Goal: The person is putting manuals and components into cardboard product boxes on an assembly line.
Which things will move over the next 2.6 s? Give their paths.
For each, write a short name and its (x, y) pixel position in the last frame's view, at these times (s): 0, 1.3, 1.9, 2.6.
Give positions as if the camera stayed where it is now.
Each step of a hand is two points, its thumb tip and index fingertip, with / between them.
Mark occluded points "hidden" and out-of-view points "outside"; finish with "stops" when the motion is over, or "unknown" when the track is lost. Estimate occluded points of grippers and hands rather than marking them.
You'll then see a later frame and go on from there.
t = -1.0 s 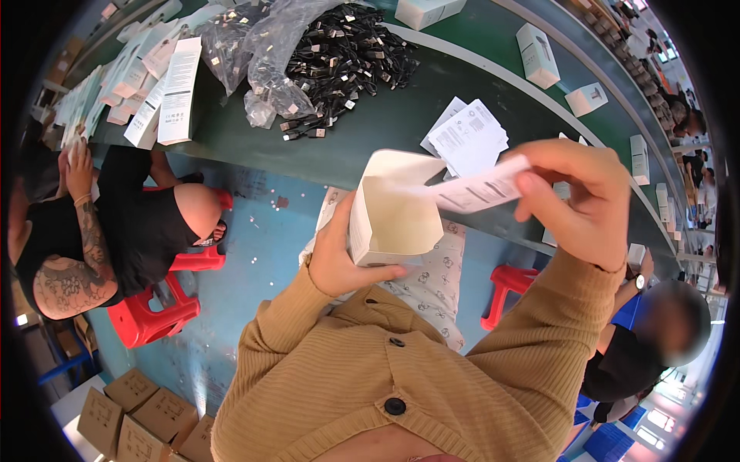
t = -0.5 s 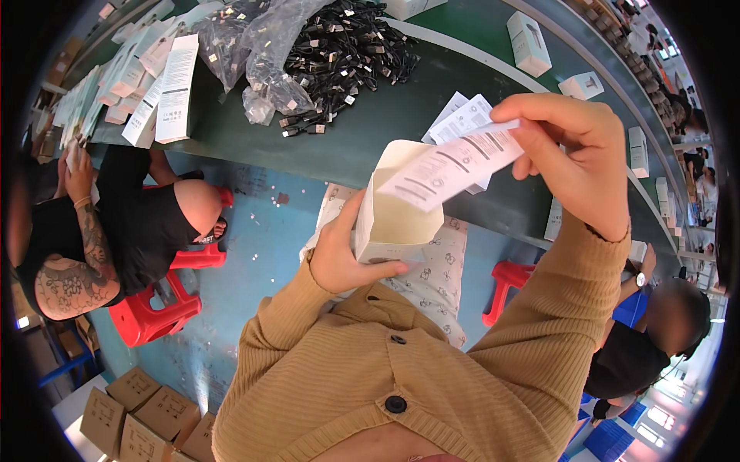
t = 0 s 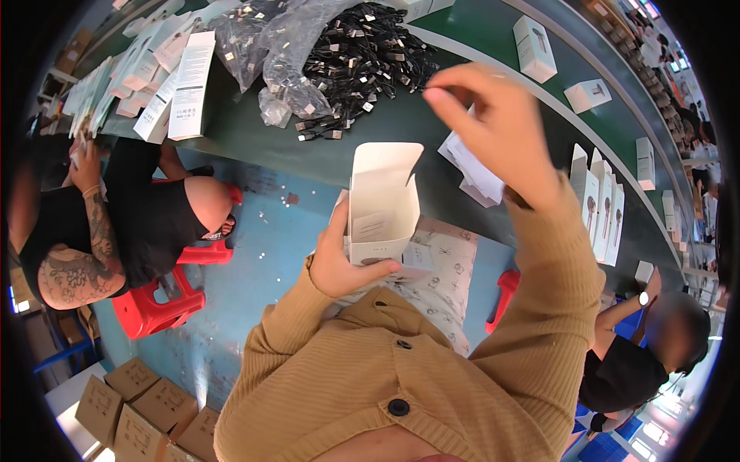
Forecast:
white product box: (382, 214) (516, 184) (608, 209) (601, 207)
white product box: (413, 260) (413, 260) (413, 260) (363, 229)
left hand: (396, 269)/(368, 195) (418, 265)/(408, 172) (215, 150)/(180, 130) (351, 315)/(338, 249)
right hand: (423, 116)/(431, 98) (470, 257)/(502, 208) (601, 231)/(617, 221) (370, 274)/(391, 219)

